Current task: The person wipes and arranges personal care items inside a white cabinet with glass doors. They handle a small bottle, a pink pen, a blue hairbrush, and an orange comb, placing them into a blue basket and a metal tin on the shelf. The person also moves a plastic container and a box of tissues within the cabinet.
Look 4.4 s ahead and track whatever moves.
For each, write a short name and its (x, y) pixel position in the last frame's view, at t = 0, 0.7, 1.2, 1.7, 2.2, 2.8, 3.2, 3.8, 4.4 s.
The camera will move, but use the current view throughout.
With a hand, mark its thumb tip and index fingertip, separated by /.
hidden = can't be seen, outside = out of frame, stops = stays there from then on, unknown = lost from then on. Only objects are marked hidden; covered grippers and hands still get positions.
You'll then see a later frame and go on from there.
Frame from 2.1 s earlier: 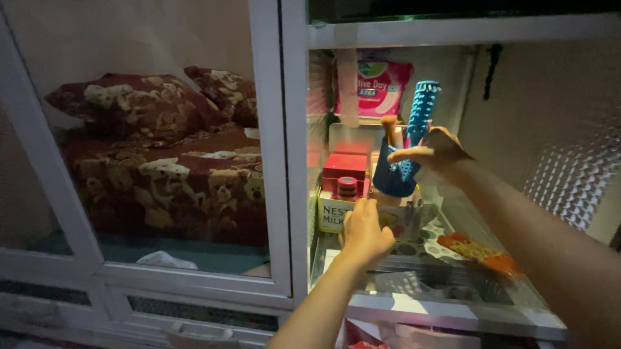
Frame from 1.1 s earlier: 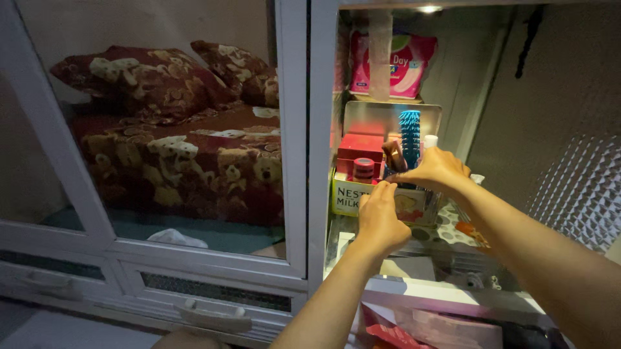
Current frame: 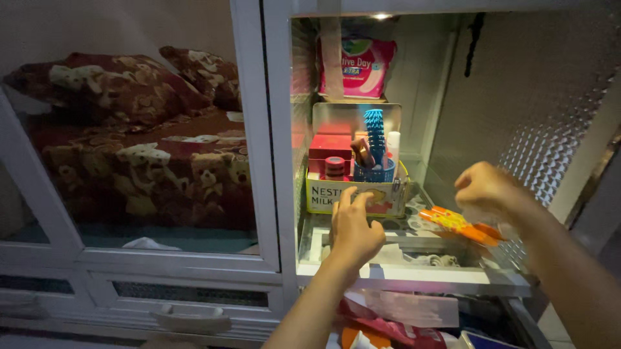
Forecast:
orange tube bottle: (464, 221) (407, 242) (418, 235) (407, 221) (409, 205) (402, 201) (417, 209) (412, 216) (483, 165)
orange tube bottle: (458, 228) (409, 237) (414, 223) (396, 203) (389, 190) (375, 189) (349, 199) (396, 218) (350, 202)
white wiping tissue: (509, 233) (447, 272) (476, 264) (430, 204) (435, 194) (402, 200) (426, 204) (421, 214) (487, 199)
left hand: (372, 223)/(370, 197) (400, 250)/(402, 223) (402, 241)/(392, 234) (405, 217)/(408, 214) (406, 204)/(407, 202) (395, 206)/(394, 203) (364, 207)/(368, 212) (404, 219)/(408, 225) (386, 211)/(385, 213)
right hand: (461, 205)/(459, 189) (410, 260)/(415, 234) (434, 244)/(432, 230) (440, 196)/(437, 185) (447, 177)/(436, 179) (411, 190)/(402, 198) (452, 187)/(442, 189) (434, 214)/(417, 207) (456, 194)/(447, 179)

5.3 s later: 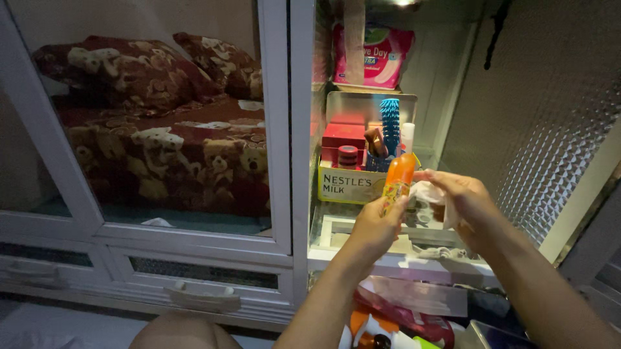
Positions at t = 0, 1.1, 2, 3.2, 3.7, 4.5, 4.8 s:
orange tube bottle: (425, 178) (431, 140) hidden hidden hidden (416, 151) (416, 151)
orange tube bottle: (396, 186) (367, 171) (419, 166) (410, 154) (417, 156) (421, 143) (421, 143)
white wiping tissue: (430, 199) (454, 161) (430, 186) (441, 166) (458, 168) (453, 188) (444, 149)
left hand: (407, 197)/(410, 213) (374, 183)/(384, 194) (404, 184)/(412, 199) (375, 184)/(359, 178) (376, 182)/(354, 178) (375, 179)/(362, 183) (379, 180)/(350, 182)
right hand: (426, 180)/(413, 188) (432, 136)/(435, 141) (417, 156)/(411, 163) (417, 153)/(418, 159) (425, 165)/(419, 157) (414, 179)/(424, 168) (419, 160)/(432, 152)

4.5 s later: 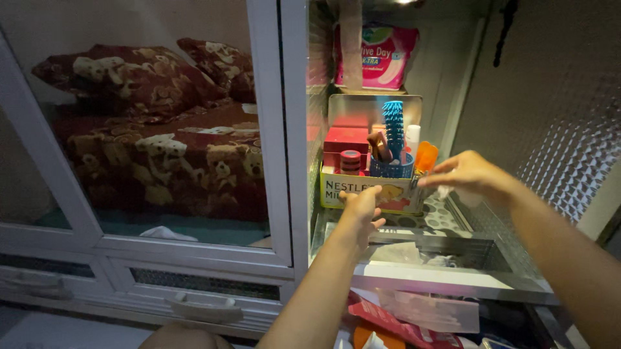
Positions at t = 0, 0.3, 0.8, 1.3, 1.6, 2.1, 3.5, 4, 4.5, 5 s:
blue basket with hairbrush and cosmetics: (391, 168) (391, 168) (386, 168) (389, 170) (389, 169) (386, 141) stops
Nestle's Milk metal tin: (371, 192) (373, 190) (370, 192) (370, 194) (370, 194) (371, 193) (369, 177) (367, 171) (367, 168) (368, 164)
white wiping tissue: (464, 195) (454, 155) hidden hidden hidden hidden (441, 220) (429, 200) (427, 193) hidden
left hand: (381, 186)/(367, 189) (385, 187)/(355, 189) (392, 187)/(359, 174) (394, 186)/(369, 171) (393, 186)/(368, 173) (387, 184)/(362, 179) (365, 176)/(339, 169) (356, 162)/(333, 164) (352, 156)/(336, 165) (357, 151)/(344, 162)
right hand: (422, 186)/(433, 173) (427, 166)/(441, 158) (406, 173)/(402, 164) (408, 174)/(404, 167) (410, 174)/(404, 168) (427, 160)/(417, 153) (414, 192)/(420, 179) (410, 184)/(412, 172) (407, 179)/(410, 167) (406, 176)/(412, 162)

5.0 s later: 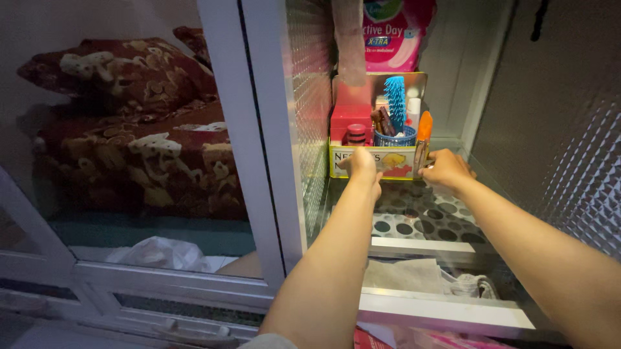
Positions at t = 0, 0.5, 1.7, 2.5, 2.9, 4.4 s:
left hand: (362, 150)/(349, 160) (367, 158)/(353, 163) (405, 162)/(384, 140) (395, 166)/(382, 145) (396, 168)/(382, 143) (401, 188)/(380, 141)
right hand: (420, 174)/(427, 158) (419, 174)/(422, 162) (430, 118)/(420, 87) (421, 107)/(410, 79) (415, 106)/(409, 84) (444, 142)/(436, 136)

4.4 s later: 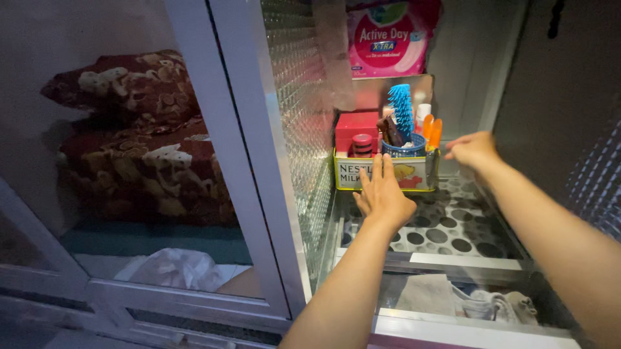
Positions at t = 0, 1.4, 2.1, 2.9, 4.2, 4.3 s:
Nestle's Milk metal tin: (383, 174) (357, 264) stops
white wiping tissue: hidden (385, 348) (348, 262) (327, 213) outside outside
left hand: (408, 204)/(384, 154) (406, 263)/(383, 211) (384, 263)/(358, 223) (361, 269)/(329, 225) outside/(439, 305) outside/(442, 309)
right hand: (455, 151)/(447, 144) (405, 341)/(392, 314) (364, 290)/(359, 264) (331, 235)/(326, 208) outside/(562, 321) outside/(580, 346)

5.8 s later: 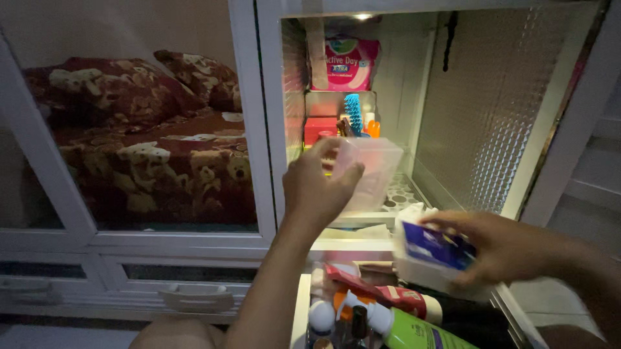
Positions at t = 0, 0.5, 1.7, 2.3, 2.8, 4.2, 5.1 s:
white wiping tissue: (411, 215) hidden (409, 226) (347, 198) (359, 196) (351, 207) (362, 201)
clear plastic box with pink label: (367, 174) (356, 177) (364, 203) (376, 200) (356, 201) (438, 209) (438, 209)
plastic box with dark blue lid: (437, 254) (372, 217) (362, 232) hidden hidden (375, 214) (357, 217)
left hand: (362, 171)/(347, 150) (361, 192)/(359, 163) (374, 221)/(336, 180) (368, 225)/(344, 194) (367, 224)/(337, 198) (356, 230)/(327, 186) (362, 238)/(317, 181)
right hand: (450, 292)/(419, 230) (372, 244)/(361, 199) (420, 226)/(415, 220) (349, 230)/(347, 207) (349, 248)/(372, 195) (339, 236)/(358, 206) (348, 231)/(373, 196)

